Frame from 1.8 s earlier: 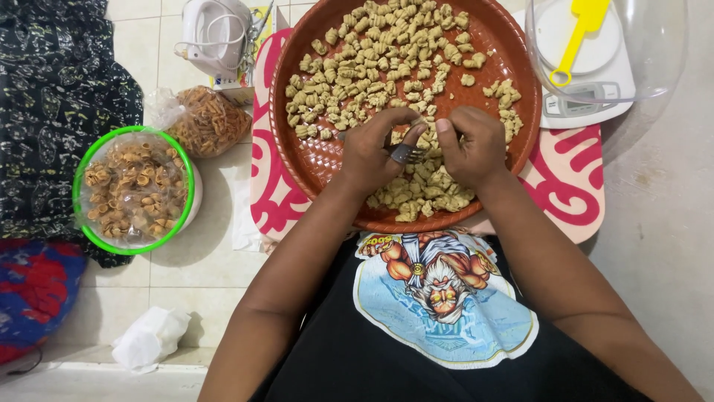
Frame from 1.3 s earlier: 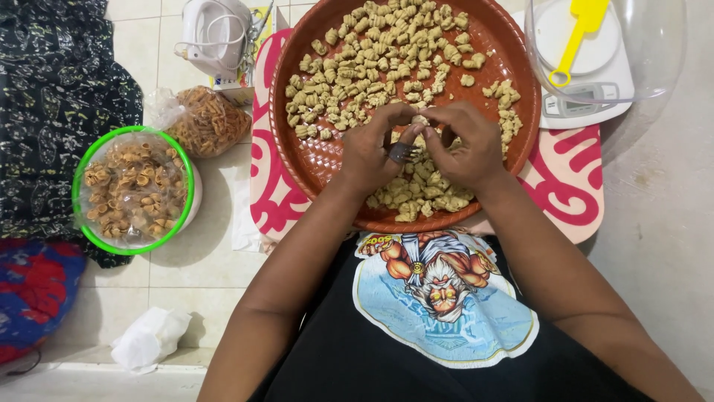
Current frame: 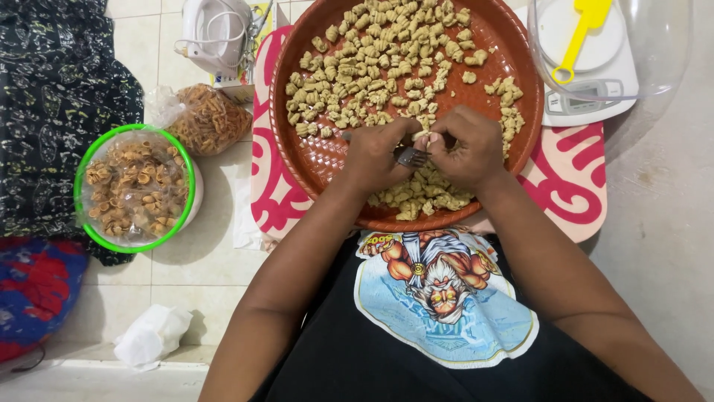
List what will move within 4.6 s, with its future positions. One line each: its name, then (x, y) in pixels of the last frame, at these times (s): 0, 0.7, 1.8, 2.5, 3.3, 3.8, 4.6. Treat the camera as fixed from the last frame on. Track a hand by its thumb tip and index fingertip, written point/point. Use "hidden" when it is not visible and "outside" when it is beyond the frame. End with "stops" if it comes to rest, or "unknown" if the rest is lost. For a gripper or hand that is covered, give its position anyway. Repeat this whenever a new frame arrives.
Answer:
metal fork: (399, 154) (395, 148) (408, 157) (398, 141) (417, 123) (401, 109) (408, 121)
small beige dough piece: (424, 136) (419, 120) hidden hidden (455, 107) hidden hidden
left hand: (421, 138)/(418, 128) (414, 126)/(417, 121) (428, 143)/(426, 118) (405, 148)/(405, 121) (411, 134)/(423, 123) (399, 114)/(400, 106) (408, 131)/(411, 121)
right hand: (431, 129)/(432, 136) (429, 126)/(424, 111) (443, 116)/(447, 128) (453, 104)/(451, 108) (449, 99)/(450, 94) (433, 116)/(426, 101) (425, 121)/(419, 122)

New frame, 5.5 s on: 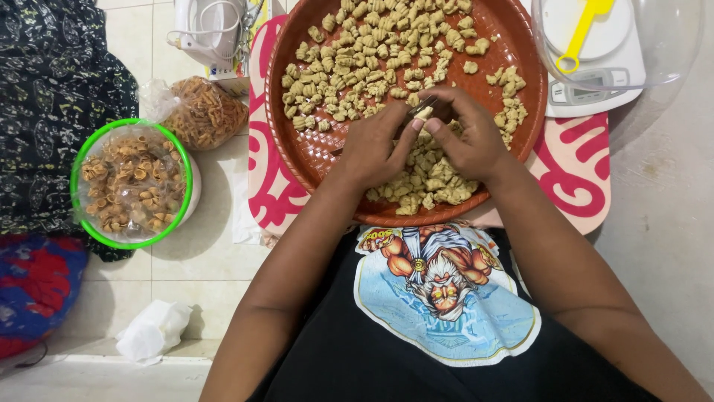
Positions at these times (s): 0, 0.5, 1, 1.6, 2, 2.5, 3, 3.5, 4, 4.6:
metal fork: (409, 113) (416, 119) (414, 124) (413, 122) (416, 117) (410, 125) (411, 125) (416, 127) (415, 120) (399, 102)
small beige dough piece: (423, 114) (427, 124) (428, 121) (428, 118) (423, 121) (420, 124) (423, 121) (427, 125) (433, 117) (413, 92)
left hand: (417, 123)/(411, 122) (426, 135)/(415, 131) (426, 130)/(406, 135) (423, 130)/(406, 136) (415, 126)/(410, 133) (417, 139)/(409, 131) (413, 138)/(412, 128) (422, 137)/(420, 129) (422, 126)/(415, 131) (403, 107)/(413, 110)
right hand: (428, 122)/(421, 96) (433, 115)/(430, 125) (442, 105)/(432, 125) (443, 108)/(431, 127) (432, 115)/(429, 124) (432, 113)/(430, 123) (435, 111)/(432, 122) (436, 111)/(433, 130) (457, 101)/(438, 123) (427, 118)/(411, 92)

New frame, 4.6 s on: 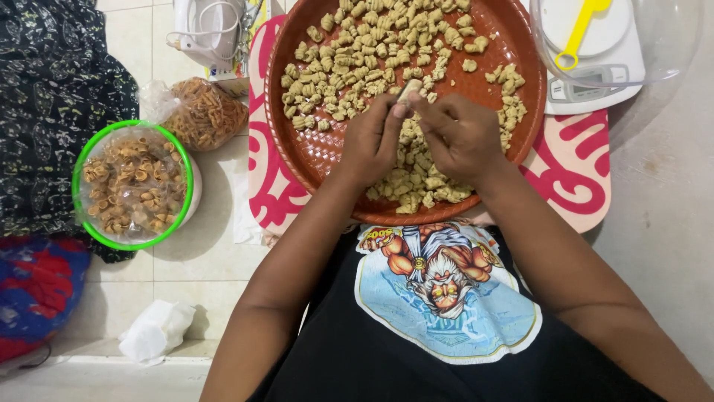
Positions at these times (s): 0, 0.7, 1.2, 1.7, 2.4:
metal fork: (396, 102) (385, 93) (401, 74) (404, 93) (396, 126)
small beige dough piece: (409, 92) (396, 80) (412, 66) (414, 83) (410, 120)
left hand: (400, 106)/(410, 109) (384, 103)/(402, 89) (397, 80)/(420, 87) (418, 93)/(416, 110) (424, 131)/(400, 137)
right hand: (424, 117)/(408, 91) (417, 121)/(390, 90) (419, 106)/(441, 65) (430, 99)/(433, 61) (414, 127)/(418, 78)

